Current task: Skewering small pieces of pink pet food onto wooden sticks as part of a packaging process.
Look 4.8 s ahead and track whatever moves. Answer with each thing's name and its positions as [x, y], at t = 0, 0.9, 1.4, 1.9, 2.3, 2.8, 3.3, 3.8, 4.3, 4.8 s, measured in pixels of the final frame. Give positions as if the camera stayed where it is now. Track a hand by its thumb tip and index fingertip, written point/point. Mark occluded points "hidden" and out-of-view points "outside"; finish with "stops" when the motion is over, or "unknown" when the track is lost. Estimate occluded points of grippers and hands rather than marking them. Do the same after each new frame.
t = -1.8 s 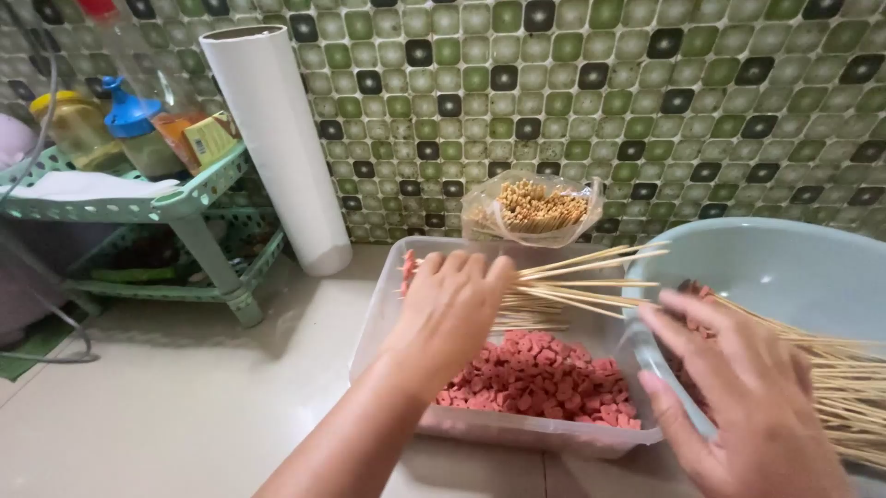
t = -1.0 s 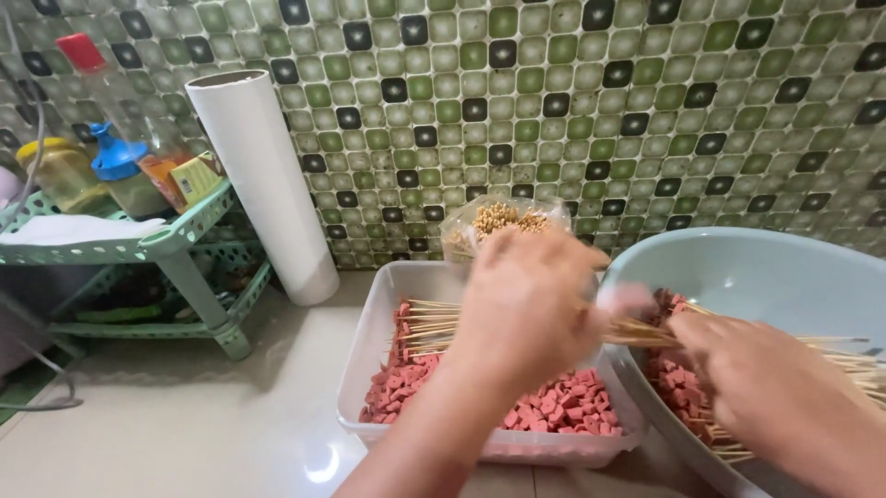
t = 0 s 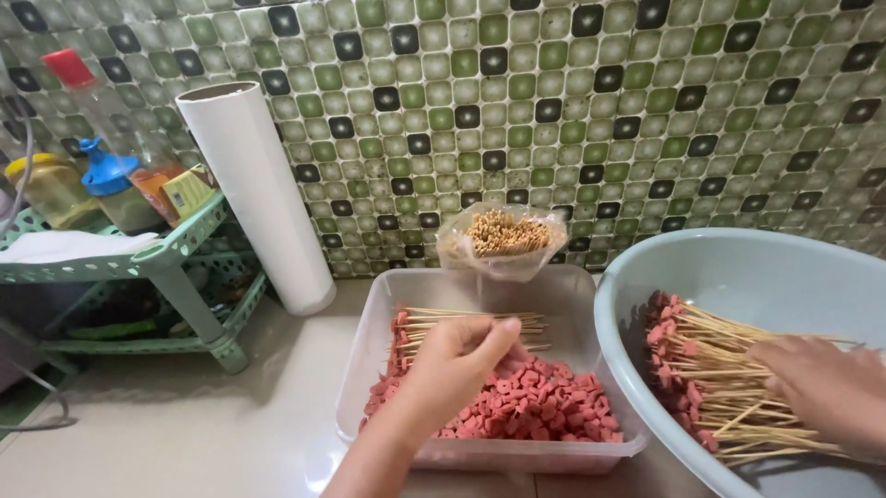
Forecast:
bunch of skewers with pink pieces: [457, 318] [469, 329] [473, 330] [474, 306] [471, 308] [624, 365] [634, 387] [770, 305] [754, 356] hidden
left hand: [510, 327]/[523, 361] [437, 330]/[435, 314] [452, 333]/[446, 324] [447, 317]/[444, 299] [460, 319]/[437, 317] [600, 379]/[588, 370] [500, 270]/[591, 311] [497, 316]/[522, 319] [394, 337]/[408, 309] [440, 336]/[436, 314]
right hand: [777, 380]/[759, 352] [626, 428]/[611, 370] [627, 432]/[612, 374] [627, 431]/[612, 375] [642, 408]/[617, 349] [672, 419]/[644, 377] [701, 439]/[644, 388] [802, 334]/[769, 322] [762, 395]/[753, 350] [732, 374]/[723, 343]

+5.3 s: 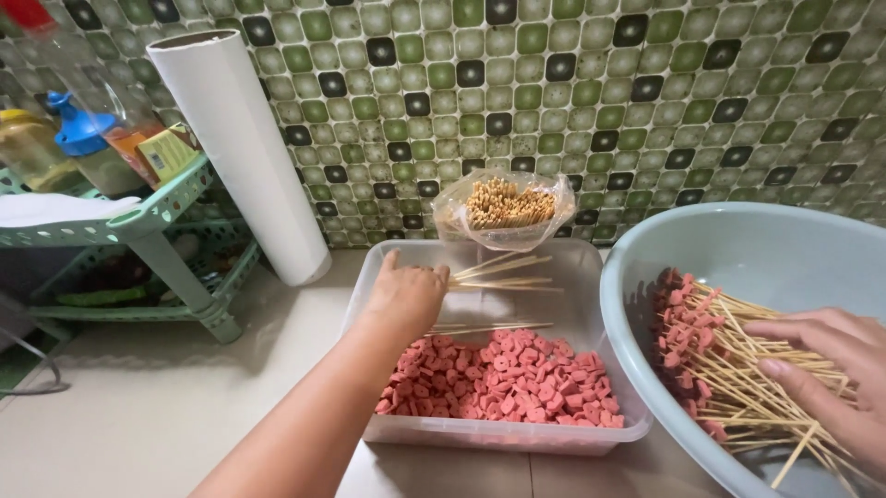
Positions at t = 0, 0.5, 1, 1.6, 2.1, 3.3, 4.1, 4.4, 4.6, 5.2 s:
bunch of skewers with pink pieces: [468, 281] [514, 314] [684, 344] [811, 340] hidden hidden hidden hidden hidden hidden
small bunch of skewers with pink pieces: [478, 328] [478, 328] [478, 328] [478, 328] [473, 337] [496, 328] [854, 291] [822, 334] hidden hidden
left hand: [428, 290]/[433, 277] [476, 305]/[477, 305] [653, 345]/[642, 349] [542, 326]/[545, 323] [457, 346]/[438, 326] [466, 341]/[461, 349] [746, 310]/[736, 323] [723, 363]/[732, 350] [707, 378]/[713, 370] [657, 330]/[663, 323]
right hand: [773, 367]/[756, 337] [718, 341]/[696, 283] [712, 383]/[694, 367] [854, 382]/[818, 361] [728, 368]/[695, 334] [615, 423]/[582, 356] [807, 329]/[767, 291] [868, 399]/[796, 348] [858, 419]/[789, 380] [727, 322]/[700, 288]

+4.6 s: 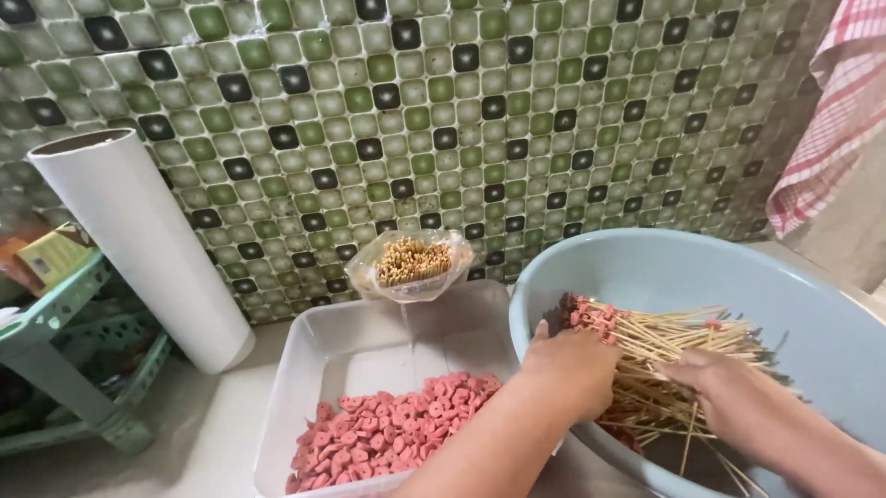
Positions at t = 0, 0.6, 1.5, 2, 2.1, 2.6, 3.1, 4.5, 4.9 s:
wooden skewer: hidden hidden hidden hidden hidden hidden hidden [437, 218] [474, 196]
left hand: [592, 380]/[598, 373] [531, 346]/[537, 339] [354, 415]/[378, 401] [343, 414]/[375, 381] [344, 410]/[375, 377] [363, 409]/[378, 390] [367, 411]/[380, 397] [361, 427]/[374, 406] [364, 428]/[379, 406]
right hand: [708, 391]/[659, 370] [592, 330]/[570, 306] [429, 268]/[427, 270] [426, 257]/[425, 258] [425, 254]/[431, 262] [428, 265]/[432, 264] [417, 247]/[414, 246] [485, 154]/[494, 135] [546, 101]/[564, 79]

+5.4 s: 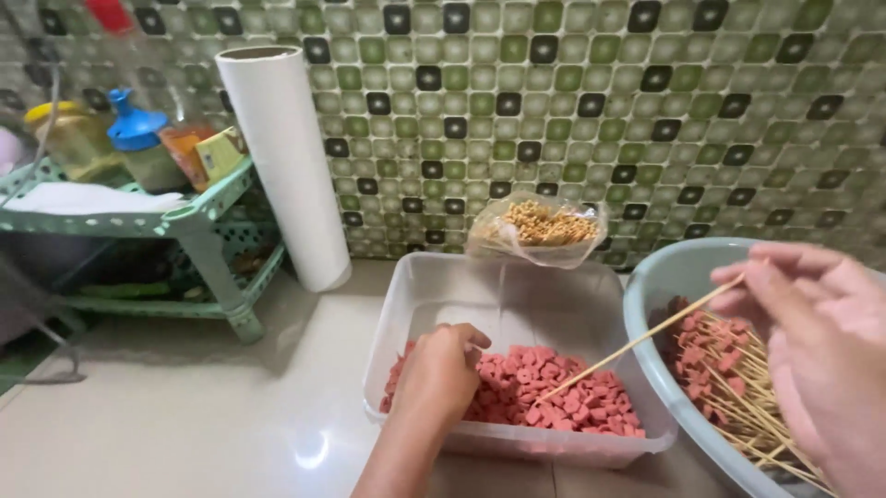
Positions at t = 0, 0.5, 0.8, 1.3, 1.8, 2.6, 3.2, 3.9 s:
wooden skewer: [644, 336] [624, 340] [631, 379] [613, 364] [598, 373] stops
pink pet food piece: hidden [521, 370] [520, 359] [498, 340] [515, 339] [511, 342] [515, 344] [524, 349]
left hand: [460, 368]/[481, 350] [525, 358]/[544, 350] [518, 358]/[539, 349] [494, 348]/[496, 332] [501, 346]/[506, 333] [504, 350]/[506, 336] [509, 348]/[494, 327] [524, 360]/[500, 318]
right hand: [766, 274]/[769, 253] [742, 313]/[739, 298] [696, 395]/[679, 396] [689, 408]/[660, 385] [686, 421]/[652, 387] [683, 414]/[647, 377] stops

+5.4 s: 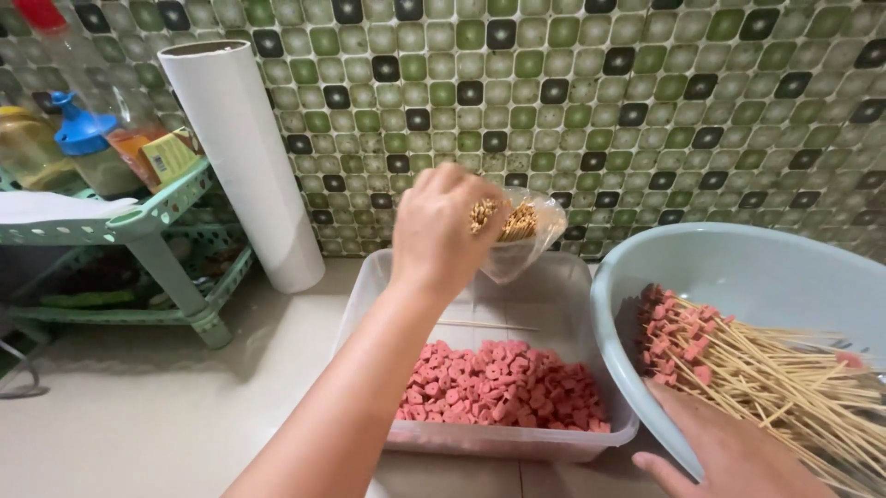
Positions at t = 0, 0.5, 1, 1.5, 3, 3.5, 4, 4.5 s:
wooden skewer: hidden hidden [672, 312] [610, 369] [582, 377] [567, 375] [555, 364] [554, 359]
left hand: [501, 208]/[494, 197] [612, 206]/[615, 203] [675, 461]/[694, 434] [477, 400]/[465, 384] [480, 336]/[482, 311] [482, 337]/[486, 320] [483, 341]/[488, 326] [476, 336]/[484, 317]
right hand: [655, 468]/[640, 380] [662, 435]/[657, 386] [714, 357]/[680, 313] [679, 410]/[646, 390] [662, 416]/[619, 380] [664, 440]/[613, 397] [670, 425]/[620, 387] [670, 427]/[623, 388]

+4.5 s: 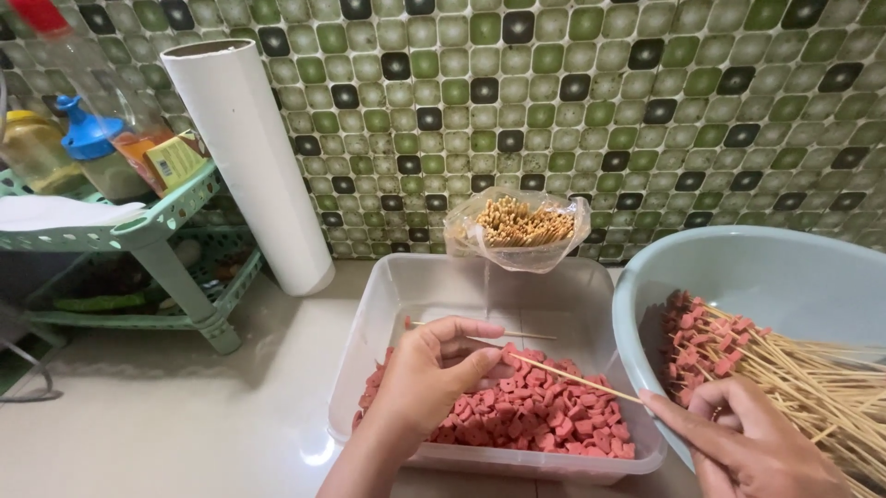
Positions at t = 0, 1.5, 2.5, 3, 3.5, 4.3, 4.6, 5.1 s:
wooden skewer: [574, 378] [608, 405] [489, 324] [489, 337] stops
wooden skewer: hidden hidden hidden hidden hidden hidden [589, 302] [733, 315]
pink pet food piece: [508, 356] [538, 390] hidden hidden hidden hidden [410, 333] [410, 333]
left hand: [492, 358]/[500, 336] [528, 395]/[531, 392] [436, 314]/[426, 306] [488, 206]/[492, 199] [502, 226]/[502, 224] [526, 192]/[527, 189] [707, 455]/[714, 447] [667, 476]/[635, 453]
right hand: [704, 455]/[652, 412] [682, 425]/[653, 375] [668, 459]/[676, 378] [679, 454]/[670, 384] [676, 463]/[668, 388] [673, 460]/[668, 382] [732, 412]/[688, 379] [758, 382]/[727, 341]

